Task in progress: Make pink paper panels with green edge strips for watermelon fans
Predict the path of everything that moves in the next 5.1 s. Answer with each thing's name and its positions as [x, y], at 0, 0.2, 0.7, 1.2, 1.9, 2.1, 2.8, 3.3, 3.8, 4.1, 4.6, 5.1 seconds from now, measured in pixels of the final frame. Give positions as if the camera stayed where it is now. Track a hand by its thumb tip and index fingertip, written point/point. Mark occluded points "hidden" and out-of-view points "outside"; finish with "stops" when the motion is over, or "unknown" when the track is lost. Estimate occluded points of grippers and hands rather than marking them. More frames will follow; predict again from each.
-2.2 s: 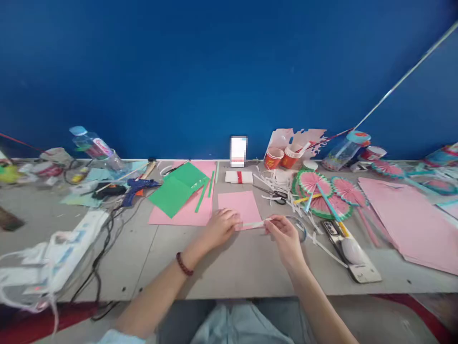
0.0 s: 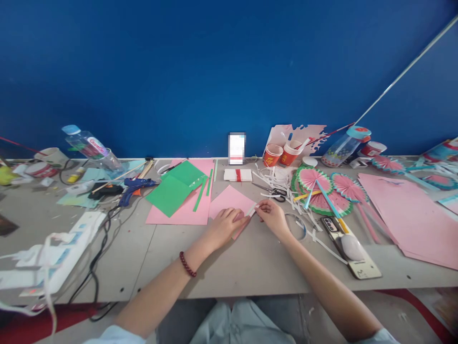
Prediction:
small pink paper square: [232, 206] [232, 207] [232, 206] [232, 206] [231, 206] [231, 206] [231, 207] [230, 208] [231, 207] [234, 204] [237, 189] [228, 189]
white tape backing strip: [250, 213] [250, 213] [250, 213] [249, 213] [250, 214] [250, 214] [249, 213] [248, 213] [248, 211] [250, 211] [246, 206] [233, 212]
left hand: [234, 227]/[249, 219] [235, 226]/[249, 219] [234, 225]/[248, 219] [233, 226]/[248, 220] [234, 226]/[248, 219] [234, 225]/[248, 219] [237, 224]/[249, 219] [237, 224]/[249, 218] [235, 224]/[249, 215] [236, 223]/[251, 213] [234, 223]/[245, 208] [241, 219]/[244, 211]
right hand: [254, 207]/[259, 208] [254, 207]/[258, 208] [254, 208]/[258, 207] [256, 208]/[258, 208] [256, 209]/[256, 209] [257, 208]/[257, 209] [257, 206]/[256, 207] [256, 203]/[256, 203] [256, 197]/[257, 205] [249, 206]/[254, 212] [254, 198]/[257, 204] [247, 206]/[249, 210]

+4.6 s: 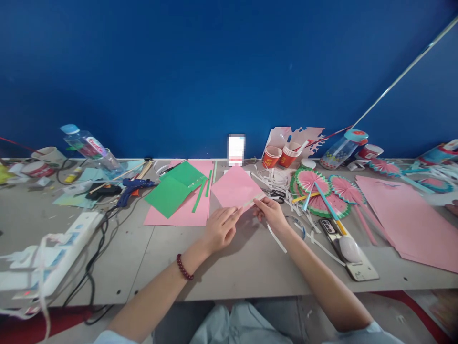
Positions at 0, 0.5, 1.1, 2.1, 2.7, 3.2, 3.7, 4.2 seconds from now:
small pink paper square: [237, 190] [227, 190] [226, 190] [218, 205] [217, 208] [219, 205] stops
white tape backing strip: [245, 207] [232, 213] [228, 212] [226, 219] stops
left hand: [233, 225]/[244, 210] [240, 221]/[244, 213] [233, 213]/[236, 222] [235, 218]/[240, 215] [237, 223]/[242, 219] stops
right hand: [253, 200]/[256, 206] [246, 207]/[248, 212] [248, 206]/[244, 215] [243, 216]/[237, 217] [245, 216]/[239, 219] [246, 212]/[243, 215] [244, 217]/[238, 218] [243, 215]/[240, 217]

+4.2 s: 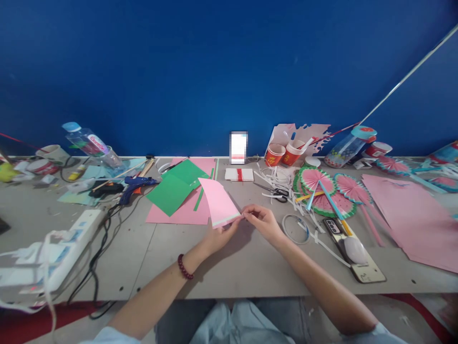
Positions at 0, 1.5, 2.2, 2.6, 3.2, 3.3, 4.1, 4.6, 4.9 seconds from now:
small pink paper square: [220, 203] [220, 202] [222, 204] [221, 204] [224, 204] [224, 204] [231, 206] [234, 211] [240, 201]
white tape backing strip: [228, 221] [227, 219] [227, 221] [229, 220] [232, 216] [252, 206] [266, 183] hidden hidden
right hand: [245, 214]/[242, 216] [245, 217]/[238, 217] [245, 216]/[238, 218] [246, 217]/[238, 217] [253, 205]/[251, 208] [262, 198]/[260, 201] [276, 191]/[271, 190] [255, 201]/[255, 206] [261, 196]/[261, 200]

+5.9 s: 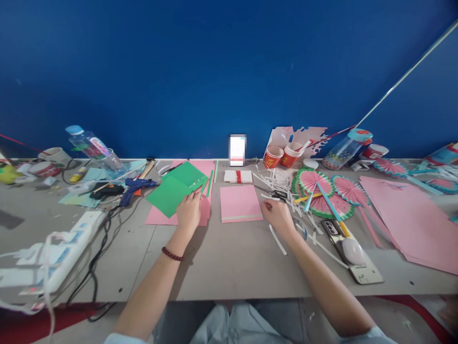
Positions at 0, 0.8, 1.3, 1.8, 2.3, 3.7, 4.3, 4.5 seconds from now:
green paper strip: [203, 189] [217, 204] [236, 218] [237, 217] [239, 218] [255, 213] [251, 216] [251, 216]
left hand: [196, 201]/[201, 194] [212, 205]/[218, 198] [231, 215]/[233, 212] [232, 215]/[230, 212] [232, 219]/[237, 218] [251, 212]/[246, 217] [248, 213]/[245, 217] [249, 215]/[245, 217]
right hand: [264, 204]/[264, 212] [255, 204]/[253, 203] [253, 209]/[253, 208] [256, 211]/[253, 206] [258, 214]/[254, 212] [266, 213]/[250, 211] [261, 213]/[249, 211] [261, 213]/[250, 211]

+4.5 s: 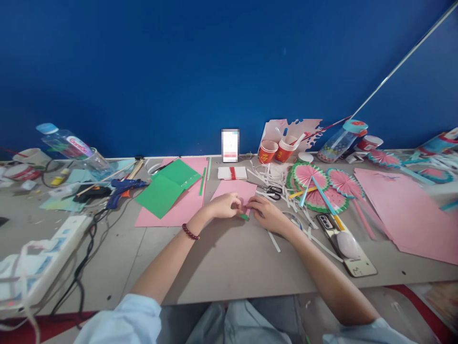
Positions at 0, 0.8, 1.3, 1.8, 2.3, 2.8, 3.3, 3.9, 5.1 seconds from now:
left hand: [243, 213]/[239, 215] [243, 212]/[236, 215] [243, 212]/[237, 215] [242, 213]/[237, 215] [242, 212]/[237, 215] [241, 212]/[237, 215] [239, 212]/[226, 209] [239, 212]/[227, 210] [236, 213]/[223, 208]
right hand: [255, 210]/[244, 208] [256, 213]/[246, 210] [254, 214]/[246, 210] [251, 213]/[246, 210] [249, 213]/[247, 210] [247, 214]/[246, 209] [248, 214]/[246, 209] [245, 212]/[246, 209] [244, 213]/[246, 209]

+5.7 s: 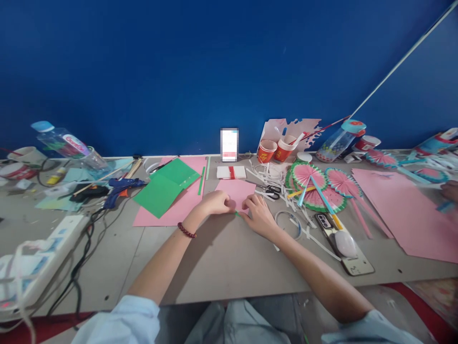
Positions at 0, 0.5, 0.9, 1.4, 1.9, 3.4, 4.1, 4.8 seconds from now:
green paper strip: [237, 213] [236, 213] [235, 212] [232, 211] [232, 210] [228, 209] stops
left hand: [235, 212]/[223, 208] [232, 210]/[221, 208] [232, 210]/[222, 212] [224, 208]/[218, 210] stops
right hand: [241, 212]/[243, 209] [245, 214]/[236, 216] [246, 218]/[236, 219] [244, 219]/[234, 217] [244, 220]/[233, 216] [240, 223]/[229, 213] [239, 223]/[225, 210] [239, 223]/[226, 209]

